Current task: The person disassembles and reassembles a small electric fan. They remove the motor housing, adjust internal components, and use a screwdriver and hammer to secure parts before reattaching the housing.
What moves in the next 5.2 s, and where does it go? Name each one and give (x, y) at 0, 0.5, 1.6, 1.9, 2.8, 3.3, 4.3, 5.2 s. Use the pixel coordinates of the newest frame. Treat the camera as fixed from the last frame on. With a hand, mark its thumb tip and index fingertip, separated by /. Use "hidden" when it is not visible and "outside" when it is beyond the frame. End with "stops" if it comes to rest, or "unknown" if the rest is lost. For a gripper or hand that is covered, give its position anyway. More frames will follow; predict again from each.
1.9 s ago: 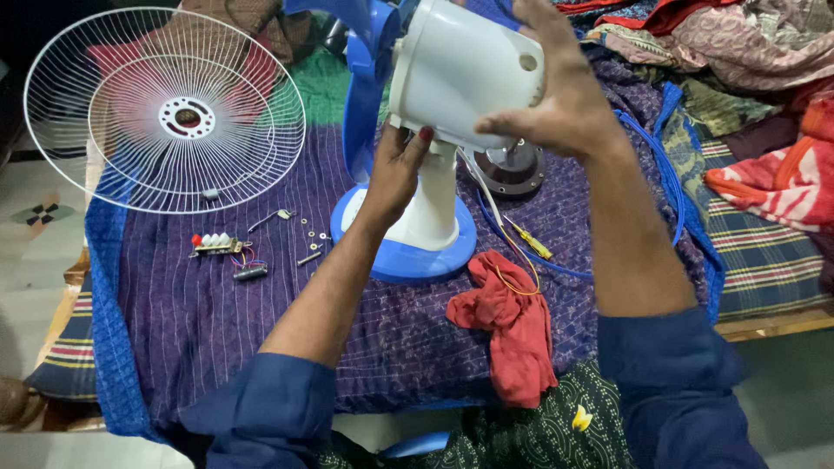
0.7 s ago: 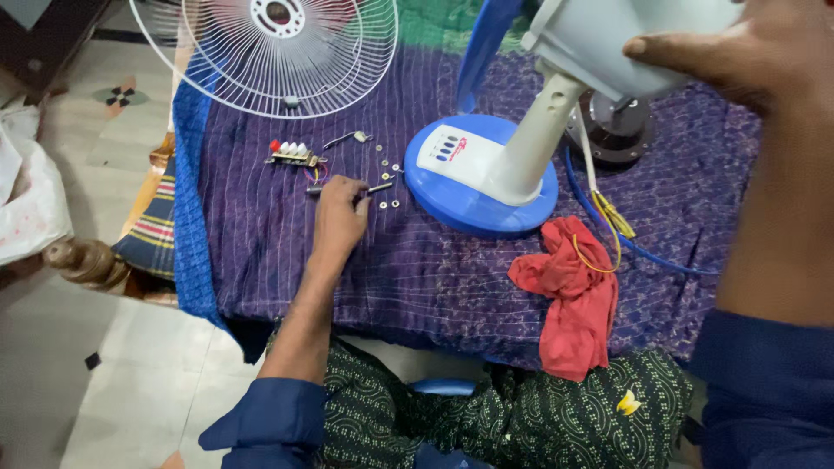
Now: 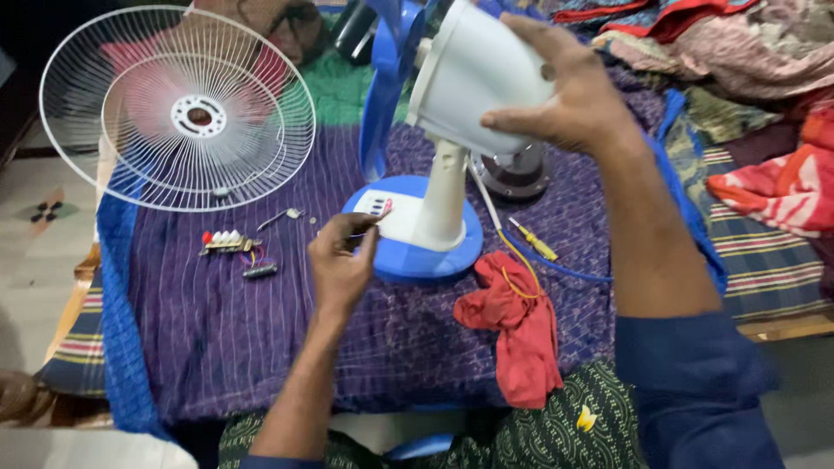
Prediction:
white and blue table fan: (447, 163) (451, 150) (452, 146) (451, 144) (453, 150) (453, 150) (461, 146) (459, 149)
long metal bolt: (377, 220) (446, 164) (450, 159) stops
left hand: (374, 229)/(371, 219) (440, 181)/(438, 175) (442, 172)/(442, 164) (443, 167)/(442, 161) (442, 173)/(444, 169) (445, 179)/(448, 174) stops
right hand: (490, 127)/(509, 18) (498, 124)/(516, 13) (464, 126)/(530, 28) (480, 114)/(546, 32) (492, 121)/(552, 36) (479, 122)/(537, 38) (506, 109)/(572, 15) (496, 118)/(554, 34)

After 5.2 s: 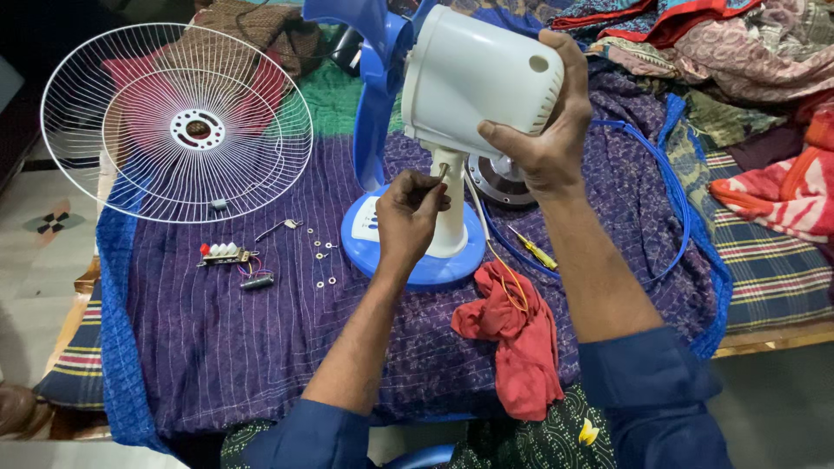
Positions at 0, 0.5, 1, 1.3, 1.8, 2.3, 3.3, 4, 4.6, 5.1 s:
white and blue table fan: (447, 163) (447, 164) (443, 168) (442, 164) (427, 157) (417, 159) (414, 159) (425, 174) (425, 184) (419, 164)
left hand: (440, 188)/(438, 189) (438, 182)/(437, 183) (440, 179)/(421, 168) (443, 167)/(443, 157) (444, 172)/(444, 158) (442, 177)/(424, 145) (446, 171)/(426, 143) (439, 210)/(422, 186) (319, 286)/(316, 280) (323, 293)/(323, 285)
right hand: (482, 132)/(539, 45) (487, 136)/(545, 46) (478, 143)/(534, 48) (454, 130)/(524, 49) (419, 153)/(465, 59) (396, 152)/(426, 51) (404, 147)/(427, 43) (437, 186)/(460, 95) (432, 188)/(445, 159) (420, 191)/(432, 176)

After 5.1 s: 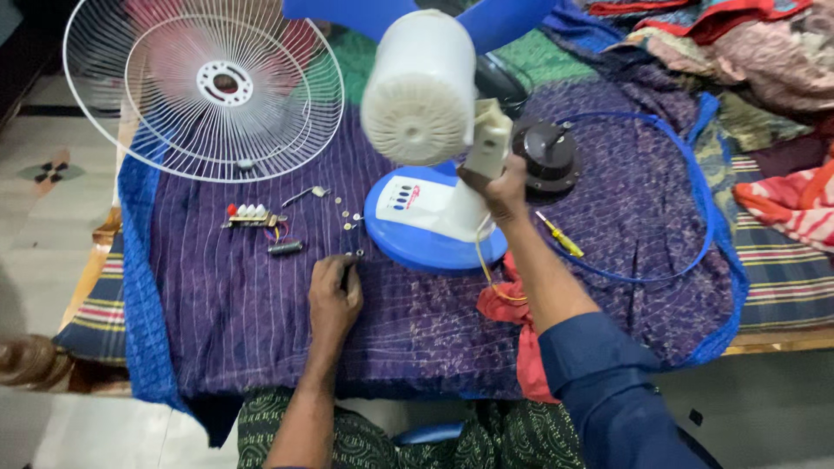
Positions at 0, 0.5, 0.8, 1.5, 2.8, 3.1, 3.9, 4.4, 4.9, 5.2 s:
white and blue table fan: (463, 143) (463, 129) (486, 140) (476, 159) (489, 148) (489, 148) (467, 141) stops
small metal nut: (360, 253) (360, 253) (360, 253) (360, 253) (490, 232) (500, 191) (470, 157) stops
left hand: (350, 266)/(352, 258) (348, 266)/(348, 256) (347, 264)/(347, 255) (355, 257)/(348, 243) (487, 231)/(487, 233) (472, 190)/(440, 149) stops
right hand: (457, 171)/(469, 157) (432, 161)/(451, 156) (443, 170)/(469, 167) (434, 185)/(475, 177) (495, 237)/(502, 224) (499, 198)/(508, 187) (472, 166)/(476, 155) stops

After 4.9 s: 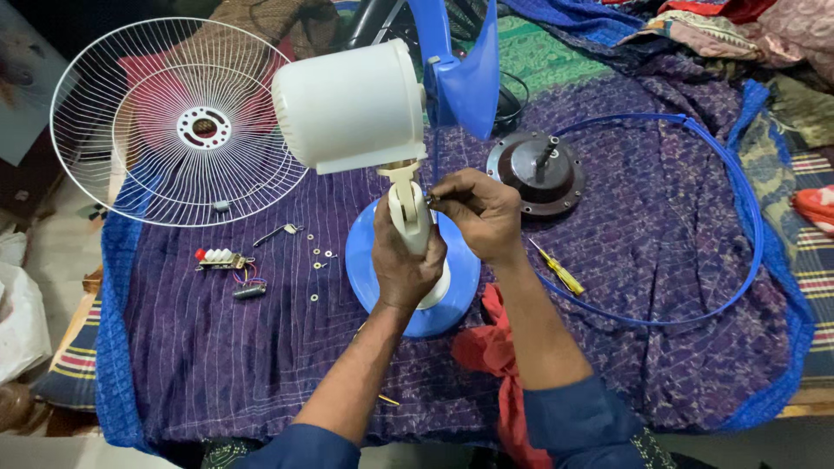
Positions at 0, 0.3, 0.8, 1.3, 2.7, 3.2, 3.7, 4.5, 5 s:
right hand: (436, 202)/(438, 194) (436, 202)/(436, 190) (435, 202)/(435, 193) (435, 201)/(436, 190) (432, 195)/(439, 192) (427, 178)/(432, 193) (437, 194)/(437, 193) (444, 191)/(441, 201) (495, 171)/(452, 204)

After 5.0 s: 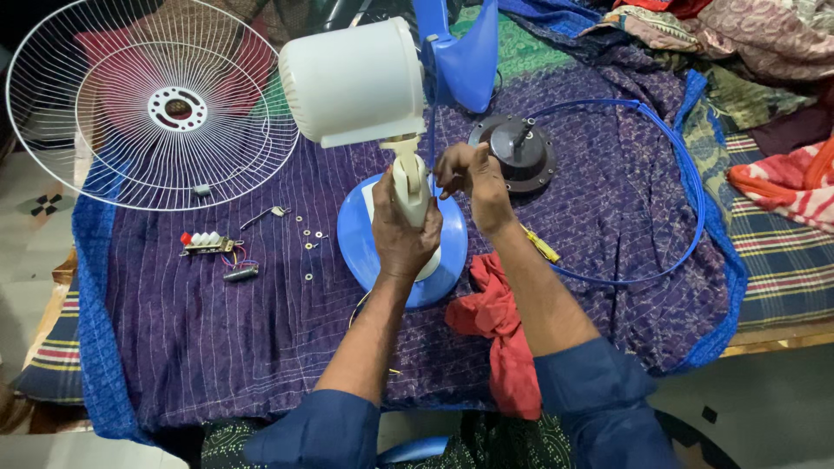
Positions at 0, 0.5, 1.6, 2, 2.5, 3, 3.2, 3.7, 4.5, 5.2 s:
left hand: (433, 201)/(388, 168) (433, 201)/(389, 168) (440, 225)/(416, 184) (445, 224)/(411, 185) (214, 156)/(242, 100) (385, 142)/(342, 39) (361, 150)/(328, 71) (363, 155)/(387, 164) (393, 140)/(401, 127) (431, 155)/(418, 137)
right hand: (491, 144)/(446, 178) (487, 150)/(440, 180) (390, 191)/(416, 157) (412, 206)/(413, 154) (417, 196)/(427, 141) (415, 196)/(422, 140) (416, 194)/(425, 139) (415, 192)/(425, 139) (422, 192)/(427, 146) (405, 211)/(431, 155)

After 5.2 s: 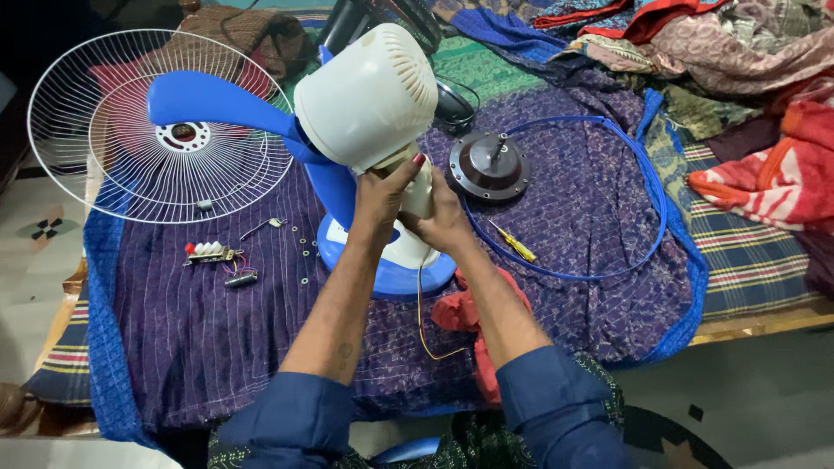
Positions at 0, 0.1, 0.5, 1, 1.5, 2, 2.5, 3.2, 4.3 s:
white and blue table fan: (404, 163) (404, 162) (414, 167) (447, 187) (439, 186) (434, 180) (414, 165) (409, 170) (402, 150)
left hand: (418, 161)/(407, 148) (419, 162)/(408, 148) (428, 178)/(407, 145) (420, 186)/(421, 169) (416, 180)/(419, 171) (413, 178)/(417, 168) (414, 175)/(408, 147) (419, 168)/(414, 149) (412, 127)/(400, 114)
right hand: (397, 214)/(419, 164) (397, 212)/(420, 161) (401, 220)/(414, 174) (396, 224)/(419, 191) (434, 211)/(412, 181) (475, 227)/(477, 179) (456, 143)/(488, 82) (438, 136)/(469, 74) (471, 257)/(494, 207)

